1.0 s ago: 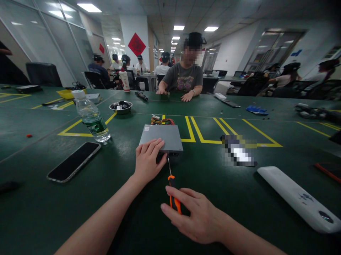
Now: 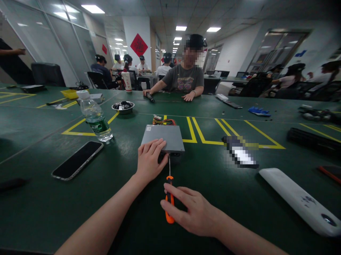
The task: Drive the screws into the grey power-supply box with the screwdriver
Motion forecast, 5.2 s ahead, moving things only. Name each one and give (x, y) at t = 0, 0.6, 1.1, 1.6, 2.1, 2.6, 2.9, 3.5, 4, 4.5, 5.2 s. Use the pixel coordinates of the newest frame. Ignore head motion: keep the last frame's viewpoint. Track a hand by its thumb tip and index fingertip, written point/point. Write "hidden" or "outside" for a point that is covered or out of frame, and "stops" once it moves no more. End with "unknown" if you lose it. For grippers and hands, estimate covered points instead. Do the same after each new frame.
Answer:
orange and black screwdriver: (169, 188) (168, 188) (168, 187) (170, 188) (168, 187) (172, 188) (190, 190) (189, 188) stops
right hand: (173, 212)/(165, 203) (171, 213)/(161, 205) (167, 216)/(158, 207) (172, 211)/(164, 201) (169, 212)/(159, 206) (175, 213)/(168, 204) (191, 212)/(187, 204) (192, 224)/(185, 202) (190, 227)/(184, 206) (188, 229)/(183, 204) (189, 229)/(181, 205)

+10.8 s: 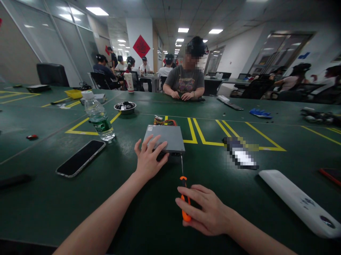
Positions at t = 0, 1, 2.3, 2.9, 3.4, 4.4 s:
right hand: (187, 222)/(179, 202) (188, 223)/(178, 203) (188, 228)/(186, 195) (185, 226)/(186, 200) stops

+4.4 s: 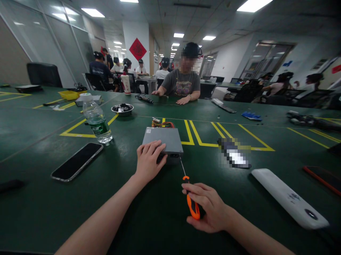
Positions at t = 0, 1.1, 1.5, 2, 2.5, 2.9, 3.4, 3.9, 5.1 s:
orange and black screwdriver: (189, 187) (189, 187) (187, 188) (188, 186) (189, 186) (187, 186) (186, 187) (189, 190) (175, 187)
right hand: (190, 221)/(186, 198) (193, 223)/(190, 199) (188, 223)/(186, 201) (190, 225)/(187, 199) (193, 216)/(186, 199) (190, 221)/(185, 197) (191, 223)/(184, 197) (193, 225)/(189, 204) (176, 221)/(176, 200)

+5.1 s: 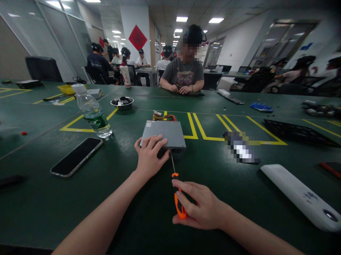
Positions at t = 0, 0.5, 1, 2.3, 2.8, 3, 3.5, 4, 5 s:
right hand: (177, 222)/(177, 199) (174, 220)/(170, 203) (176, 221)/(171, 200) (183, 222)/(179, 195) (175, 225)/(173, 202) (175, 223)/(167, 202) (177, 223)/(169, 202) (176, 223)/(169, 203) (171, 223)/(164, 202)

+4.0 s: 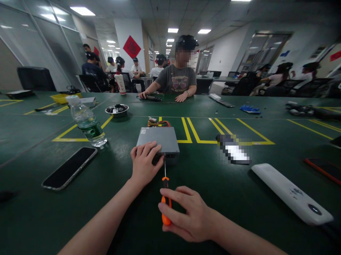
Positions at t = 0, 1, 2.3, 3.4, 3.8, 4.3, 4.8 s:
right hand: (168, 228)/(162, 208) (164, 229)/(157, 208) (167, 226)/(169, 209) (162, 224)/(166, 213) (164, 213)/(167, 213) (166, 224)/(165, 204) (172, 205)/(169, 200)

